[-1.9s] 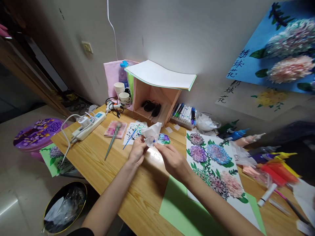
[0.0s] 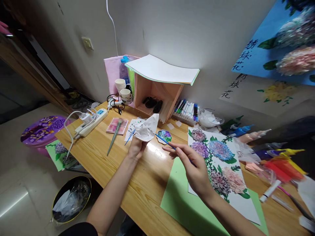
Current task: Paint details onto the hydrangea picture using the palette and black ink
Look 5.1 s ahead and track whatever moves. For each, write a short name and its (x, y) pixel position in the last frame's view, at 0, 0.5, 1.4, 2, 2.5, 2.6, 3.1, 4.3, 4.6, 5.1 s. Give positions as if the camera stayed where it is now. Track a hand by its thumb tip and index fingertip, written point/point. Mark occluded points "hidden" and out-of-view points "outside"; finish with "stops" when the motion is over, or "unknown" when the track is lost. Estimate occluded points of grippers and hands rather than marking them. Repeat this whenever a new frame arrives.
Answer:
crumpled white tissue: (147, 128) (147, 130) (147, 130) (159, 116) (135, 114) (135, 113) stops
thin blue paintbrush: (168, 144) (170, 144) (165, 147) (279, 154) (235, 154) (232, 153) (250, 148) outside outside outside
small flower-shaped paint palette: (164, 136) (164, 136) (164, 136) (164, 136) (164, 136) (164, 136) (164, 136) (228, 141) (241, 146) (240, 146)
left hand: (148, 133)/(143, 125) (150, 134)/(144, 127) (152, 134)/(145, 128) (162, 123)/(160, 123) (136, 113)/(134, 112) (137, 112)/(134, 110) (152, 124)/(150, 125) (224, 133)/(211, 134) (235, 136)/(225, 137) (235, 136)/(224, 137)
right hand: (177, 150)/(169, 144) (178, 144)/(168, 145) (173, 157)/(164, 147) (284, 165)/(279, 152) (237, 158)/(228, 147) (234, 158)/(226, 147) (243, 151)/(238, 143) outside outside outside/(311, 158)

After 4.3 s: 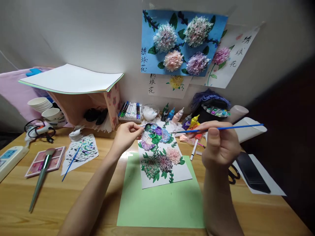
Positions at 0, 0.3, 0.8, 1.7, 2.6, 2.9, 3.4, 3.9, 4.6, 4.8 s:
thin blue paintbrush: (217, 129) (202, 128) (189, 128) (201, 129) (200, 149) (197, 148) (196, 148) stops
small flower-shaped paint palette: (152, 134) (159, 134) (158, 134) (159, 134) (165, 146) stops
left hand: (146, 129)/(141, 132) (152, 128)/(148, 131) (152, 129)/(148, 132) (153, 128)/(148, 131) (162, 139)/(156, 141) stops
right hand: (214, 125)/(202, 128) (197, 129)/(189, 130) (185, 130)/(180, 130) (198, 129)/(189, 130) (201, 149)/(195, 148) (197, 149)/(193, 148) stops

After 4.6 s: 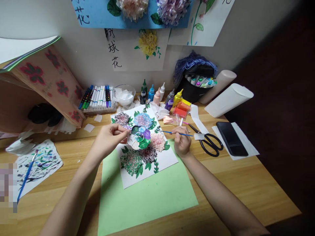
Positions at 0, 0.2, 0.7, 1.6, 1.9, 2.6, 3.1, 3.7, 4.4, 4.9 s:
thin blue paintbrush: (176, 133) (176, 133) (177, 133) (181, 137) (169, 145) (181, 135) (176, 135) (175, 134) stops
small flower-shaped paint palette: (139, 138) (139, 138) (139, 138) (141, 137) (140, 137) (137, 135) (132, 131) stops
left hand: (133, 132)/(127, 135) (133, 132)/(127, 135) (133, 131)/(127, 135) (134, 132)/(130, 135) (133, 133)/(130, 136) (131, 130)/(127, 134) (126, 126)/(122, 129) stops
right hand: (177, 133)/(172, 134) (176, 133)/(172, 134) (177, 133)/(172, 133) (182, 140)/(176, 138) (170, 147)/(166, 145) (183, 137)/(178, 136) (177, 135)/(172, 136) stops

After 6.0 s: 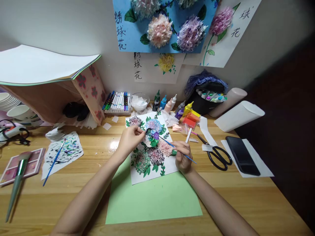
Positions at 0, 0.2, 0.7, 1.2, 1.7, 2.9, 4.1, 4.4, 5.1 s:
thin blue paintbrush: (176, 149) (176, 149) (188, 142) (186, 141) (184, 140) (175, 146) (161, 133) (170, 125) (180, 107)
small flower-shaped paint palette: (151, 138) (151, 138) (148, 135) (148, 134) (148, 134) (150, 136) (127, 121) (128, 123) (132, 125)
left hand: (145, 133)/(143, 136) (146, 133)/(143, 136) (143, 130)/(140, 133) (143, 129)/(140, 133) (143, 129)/(140, 132) (144, 130)/(141, 134) (120, 117)/(118, 121) (121, 119)/(118, 122) (126, 120)/(122, 124)
right hand: (178, 152)/(174, 150) (177, 151)/(173, 149) (189, 142)/(184, 143) (185, 141)/(181, 143) (184, 141)/(180, 142) (174, 146)/(170, 144) (162, 132)/(158, 135) (174, 123)/(166, 125) (181, 107)/(174, 109)

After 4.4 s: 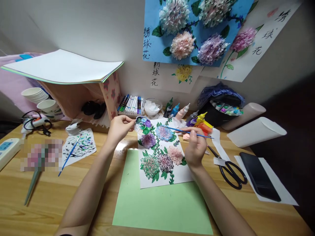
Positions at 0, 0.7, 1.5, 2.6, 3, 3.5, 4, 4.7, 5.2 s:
thin blue paintbrush: (186, 132) (198, 115) (194, 121) (198, 126) (175, 138) stops
right hand: (191, 131)/(182, 132) (199, 116)/(190, 117) (197, 120)/(189, 122) (195, 126)/(187, 128) (175, 138)/(171, 140) stops

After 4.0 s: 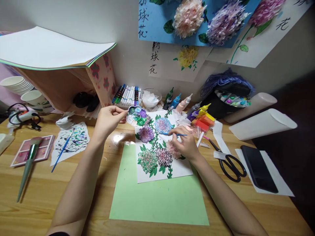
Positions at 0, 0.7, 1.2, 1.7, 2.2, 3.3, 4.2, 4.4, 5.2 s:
thin blue paintbrush: (172, 134) (173, 134) (174, 134) (185, 129) (181, 133) (173, 137) stops
small flower-shaped paint palette: (137, 116) (137, 116) (137, 116) (138, 117) (147, 128) (138, 118) stops
left hand: (131, 112)/(126, 115) (131, 112)/(127, 115) (131, 112)/(127, 115) (133, 113)/(129, 115) (142, 121)/(139, 124) (132, 114)/(129, 116) stops
right hand: (173, 134)/(169, 136) (172, 135)/(168, 136) (173, 134)/(168, 135) (185, 128)/(178, 129) (185, 134)/(175, 133) (173, 136)/(168, 140) stops

